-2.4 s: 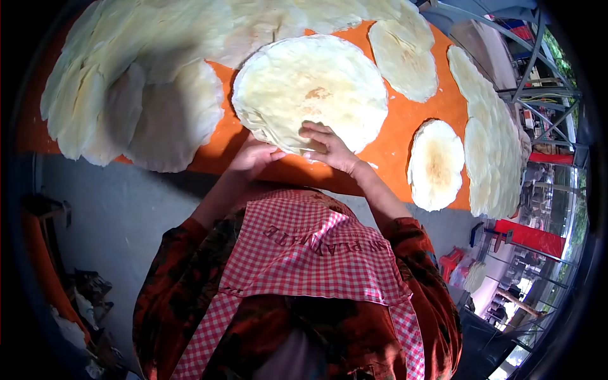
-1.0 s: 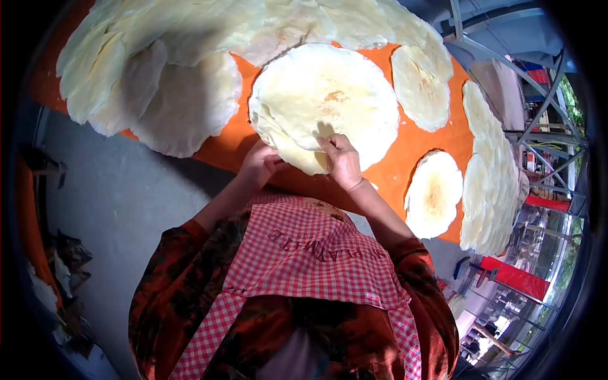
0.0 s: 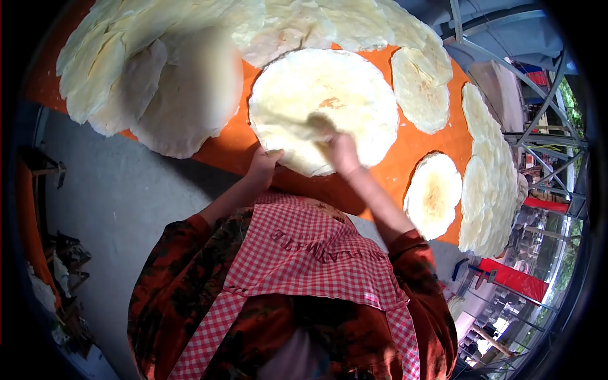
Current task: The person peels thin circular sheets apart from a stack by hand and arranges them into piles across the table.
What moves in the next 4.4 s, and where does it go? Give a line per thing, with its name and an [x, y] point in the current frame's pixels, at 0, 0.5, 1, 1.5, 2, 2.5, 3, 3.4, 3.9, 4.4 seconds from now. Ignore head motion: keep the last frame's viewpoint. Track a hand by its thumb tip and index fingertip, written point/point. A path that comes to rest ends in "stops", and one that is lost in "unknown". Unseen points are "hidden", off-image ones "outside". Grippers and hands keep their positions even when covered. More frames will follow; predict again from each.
stack of thin round sheets: [324, 110] [322, 95] [325, 110] [329, 112] [330, 110] [338, 93] [331, 110] [327, 109] [331, 108] [363, 96]
left hand: [283, 150]/[283, 139] [267, 141]/[280, 137] [286, 151]/[289, 142] [293, 157]/[298, 151] [301, 152]/[303, 147] [291, 150]/[294, 150] [292, 151]/[295, 147] [285, 155]/[293, 154] [290, 144]/[306, 145] [294, 146]/[293, 142]
right hand: [320, 143]/[321, 136] [343, 133]/[333, 123] [330, 157]/[324, 141] [334, 161]/[326, 148] [320, 165]/[326, 141] [423, 41]/[419, 30] [434, 21]/[441, 21] [335, 161]/[330, 139] [321, 171]/[329, 146] [395, 133]/[383, 113]

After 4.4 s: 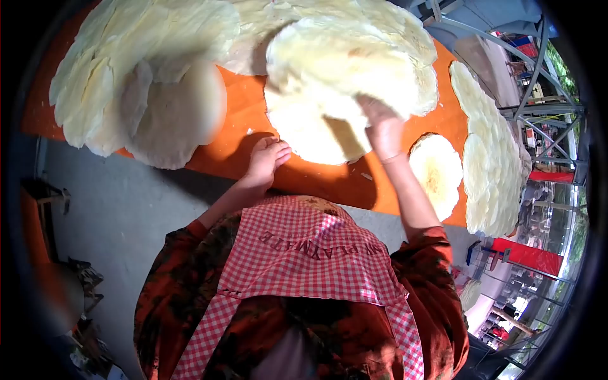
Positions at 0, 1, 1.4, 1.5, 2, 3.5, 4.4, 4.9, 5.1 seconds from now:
stack of thin round sheets: [337, 84] [336, 106] [338, 104] [337, 104] [336, 103] [338, 101] [339, 103] [348, 82] [337, 104]
left hand: [279, 143]/[279, 140] [311, 153]/[314, 154] [313, 145]/[320, 144] [312, 145]/[321, 143] [315, 151]/[323, 143] [298, 137]/[304, 130] [312, 143]/[298, 135] [306, 149]/[304, 141] [306, 151]/[307, 142]
right hand: [376, 116]/[360, 97] [344, 148]/[340, 136] [338, 159]/[341, 131] [338, 157]/[341, 131] [342, 146]/[338, 134] [351, 129]/[351, 123] [352, 142]/[352, 119] [374, 123]/[367, 109] [351, 149]/[346, 136]

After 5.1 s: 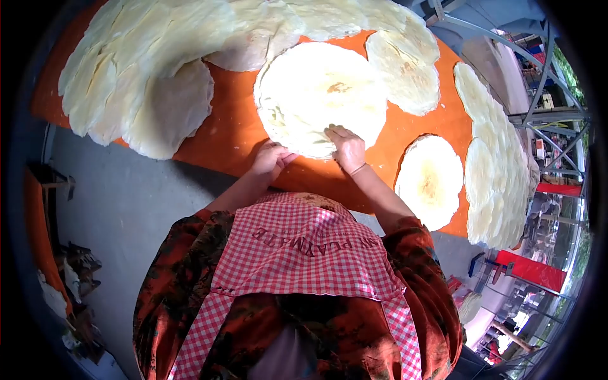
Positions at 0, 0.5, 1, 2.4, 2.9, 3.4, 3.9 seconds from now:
stack of thin round sheets: [321, 98] [323, 97] [322, 91] [321, 109] [319, 106] [348, 68] [309, 115]
left hand: [287, 146]/[290, 137] [297, 138]/[295, 133] [296, 144]/[293, 135] [293, 139]/[286, 132] [291, 144]/[283, 122] [268, 114]/[272, 118] [258, 118]/[264, 114]
right hand: [336, 145]/[329, 131] [332, 155]/[331, 128] [361, 88]/[366, 76] [372, 120]/[388, 122] [295, 106]/[317, 94] [379, 33]/[380, 14] [379, 127]/[370, 124]

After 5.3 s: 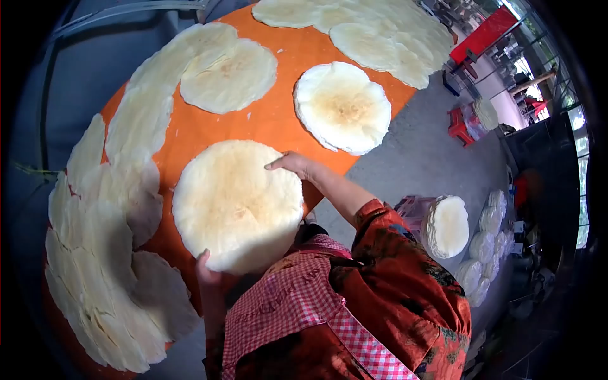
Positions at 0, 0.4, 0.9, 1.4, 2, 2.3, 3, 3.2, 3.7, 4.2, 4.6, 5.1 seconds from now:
stack of thin round sheets: [238, 205] [262, 172] [351, 101] [347, 106] [306, 101] stops
bunch of pale round sheets: [141, 119] [141, 119] [141, 119] [141, 119] [141, 119] [141, 119] [160, 81] [161, 84] [196, 66] [195, 63] [216, 55] [228, 74]
left hand: [205, 250]/[210, 241] [219, 224]/[212, 215] [320, 108]/[313, 102] [316, 115]/[307, 113] [251, 142]/[242, 140] [196, 161]/[191, 159] [188, 160]/[186, 159] [191, 162]/[189, 160] [191, 160]/[190, 158] [191, 158]/[190, 158] [191, 159]/[190, 158] [193, 164]/[191, 162]
right hand: [266, 168]/[266, 164] [301, 144]/[291, 131] [386, 96]/[381, 93] [380, 103]/[380, 97] [357, 79]/[359, 69] [191, 95]/[192, 97] [185, 59]/[192, 55] [183, 60]/[185, 61] [226, 38]/[236, 32] [215, 37]/[220, 35] [246, 28]/[247, 30] [253, 56]/[261, 56]

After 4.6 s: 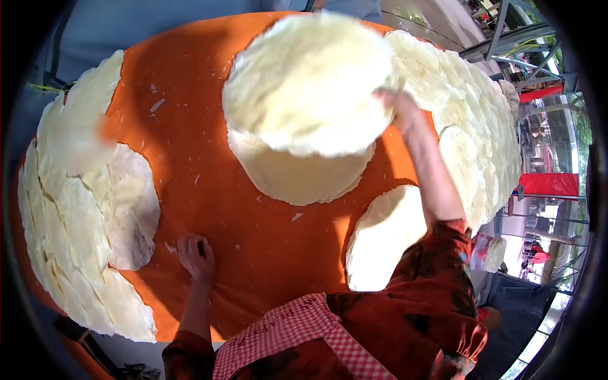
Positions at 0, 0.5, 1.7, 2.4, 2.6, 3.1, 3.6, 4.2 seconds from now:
bunch of pale round sheets: [309, 85] [306, 120] [196, 283] [219, 315] [203, 293] [221, 284] [195, 308] [210, 297]
thin pinkish round sheet: [128, 206] [128, 206] [128, 213] [163, 269] [222, 261] [225, 274] [231, 292] [212, 316]
left hand: [203, 240]/[201, 240] [203, 243]/[200, 242] [179, 305]/[182, 289] [176, 308]/[179, 297] [178, 319]/[175, 314] [171, 289]/[159, 277] [201, 322]/[196, 305] [171, 321]/[198, 302]
right hand: [378, 93]/[374, 89] [355, 133]/[361, 131] [148, 177]/[157, 170] [251, 278]/[251, 264] [297, 284]/[308, 276] [198, 309]/[205, 303] [181, 239]/[184, 230] [262, 329]/[246, 310]

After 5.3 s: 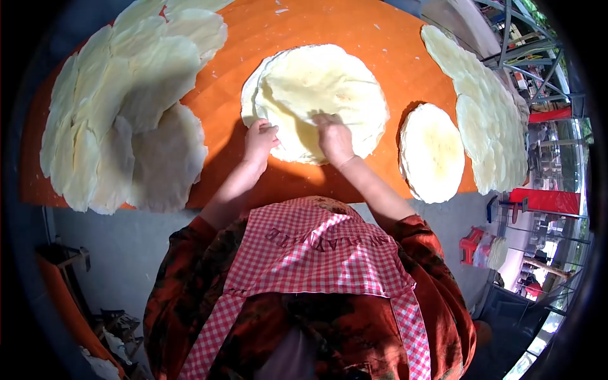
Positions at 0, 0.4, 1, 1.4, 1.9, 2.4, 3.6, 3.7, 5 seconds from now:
thin pinkish round sheet: [325, 95] [323, 99] [360, 43] [392, 2] [321, 86] [320, 89] [325, 93] stops
left hand: [275, 126]/[270, 122] [281, 129]/[280, 127] [294, 139]/[287, 130] [285, 137]/[272, 126] [275, 127]/[269, 132] [275, 106]/[284, 109] [287, 129]/[289, 125] [286, 127]/[288, 125] [307, 136]/[295, 125]
right hand: [325, 127]/[315, 113] [296, 144]/[299, 126] [400, 10]/[398, 7] [402, 2]/outside [326, 116]/[320, 105] [315, 118]/[320, 111] [317, 141]/[314, 121] [318, 139]/[317, 121] [313, 137]/[312, 122]

